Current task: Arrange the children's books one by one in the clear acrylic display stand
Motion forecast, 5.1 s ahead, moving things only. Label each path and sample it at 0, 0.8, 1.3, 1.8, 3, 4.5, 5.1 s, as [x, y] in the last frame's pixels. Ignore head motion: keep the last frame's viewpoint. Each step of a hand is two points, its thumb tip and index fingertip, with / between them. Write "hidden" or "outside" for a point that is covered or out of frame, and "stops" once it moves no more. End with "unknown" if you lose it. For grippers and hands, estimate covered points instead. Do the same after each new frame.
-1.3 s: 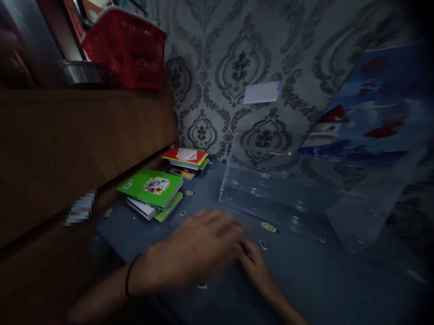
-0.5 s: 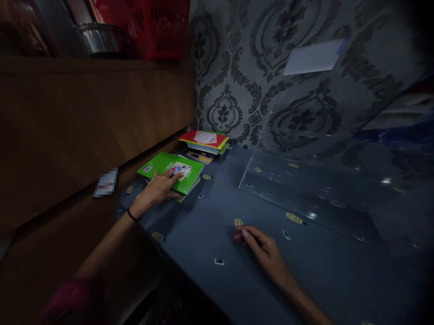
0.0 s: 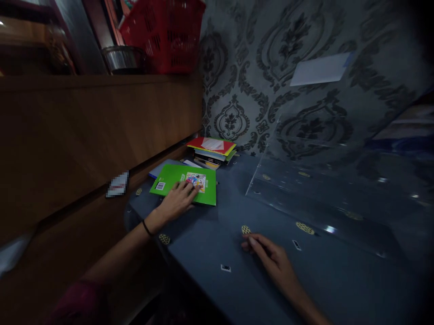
green Journey to the West book: [185, 183] [234, 239] [261, 268] [261, 266] [265, 280] [298, 279] [280, 277]
left hand: [195, 203]/[199, 188] [240, 261]/[242, 253] outside/[275, 285] [233, 232]/[234, 212] [232, 243]/[233, 227] [255, 213]/[257, 224] [238, 217]/[243, 214]
right hand: [249, 238]/[242, 239] [268, 264]/[249, 243] [315, 305]/[276, 272] [312, 303]/[280, 270] [285, 282]/[288, 250] [316, 296]/[298, 275] [292, 263]/[284, 267]

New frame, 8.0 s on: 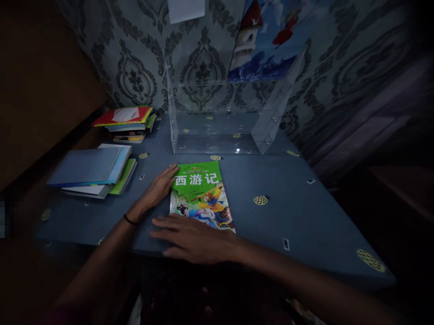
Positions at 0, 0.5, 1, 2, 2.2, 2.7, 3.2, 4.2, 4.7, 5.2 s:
green Journey to the West book: [200, 198] [200, 200] [191, 201] [190, 197] [188, 198] [190, 200] [181, 208] [174, 201] [176, 202] [172, 201]
left hand: [175, 178]/[181, 169] [173, 177]/[178, 169] [239, 227]/[228, 200] [203, 210]/[205, 190] [201, 206]/[206, 190] [186, 197]/[189, 178] [172, 230]/[188, 216] [199, 216]/[196, 199] [198, 209]/[195, 202] [193, 208]/[193, 201]
right hand: [164, 254]/[152, 234] [211, 175]/[205, 166] [225, 163]/[215, 163] [222, 164]/[218, 169] [217, 169]/[213, 175] [215, 169]/[212, 178] [217, 170]/[218, 188] [209, 183]/[209, 189] stops

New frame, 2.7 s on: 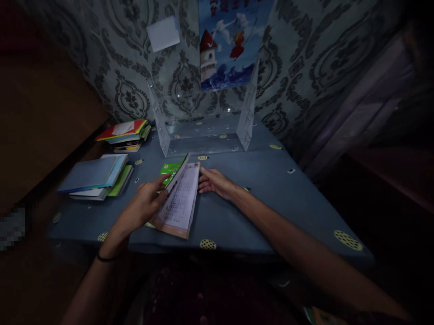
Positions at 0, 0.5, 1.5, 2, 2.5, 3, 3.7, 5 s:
green Journey to the West book: [174, 194] [163, 200] [161, 196] [161, 196] [158, 196] [158, 196] [157, 196] [161, 195]
left hand: [165, 189]/[170, 175] [154, 217]/[169, 207] [183, 209]/[181, 195] [180, 202]/[180, 196] [176, 201]/[179, 196] [174, 203]/[180, 196] [162, 216]/[162, 199] [156, 221]/[154, 228]
right hand: [196, 167]/[194, 175] [197, 167]/[200, 183] [191, 179]/[192, 184] [189, 182]/[190, 187] [192, 181]/[190, 184] [192, 181]/[190, 185] [187, 211]/[183, 203] [178, 205]/[169, 204]

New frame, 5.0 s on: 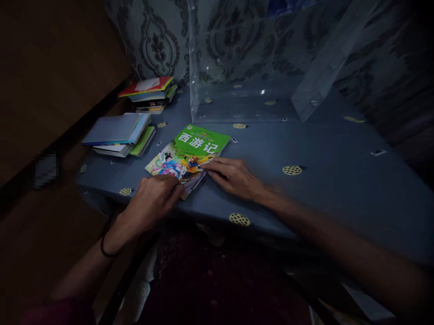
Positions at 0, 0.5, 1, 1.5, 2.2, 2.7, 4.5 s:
green Journey to the West book: [189, 157] [190, 162] [184, 160] [185, 157] [188, 157] [204, 142] [226, 114]
left hand: [182, 184]/[178, 191] [190, 180]/[183, 191] [189, 200]/[189, 198] [171, 153]/[170, 145] [182, 142]/[177, 145] [187, 131]/[184, 123] [188, 107]/[204, 112]
right hand: [207, 172]/[196, 169] [211, 169]/[198, 165] [205, 201]/[191, 198] [203, 192]/[192, 188] [204, 163]/[211, 146] [236, 129]/[228, 132] [269, 100]/[249, 122]

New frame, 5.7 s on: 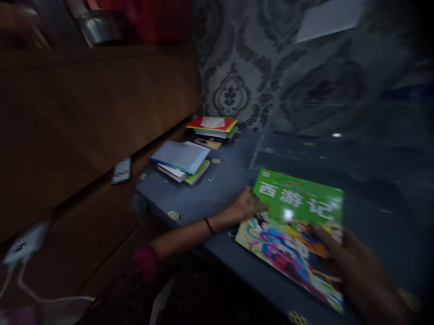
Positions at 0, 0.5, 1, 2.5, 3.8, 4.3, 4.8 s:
green Journey to the West book: [293, 230] [282, 220] [287, 232] [288, 199] stops
left hand: [274, 207]/[261, 196] [260, 208]/[259, 210] [259, 205]/[257, 203] outside unknown

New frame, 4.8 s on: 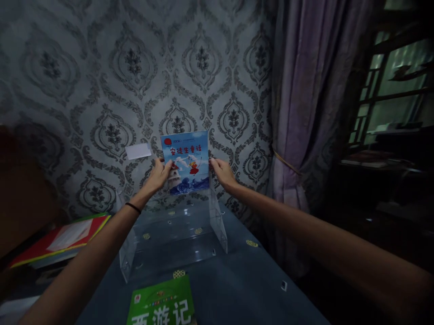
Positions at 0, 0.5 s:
left hand: [170, 161]/[166, 160] [157, 270]/[167, 253]

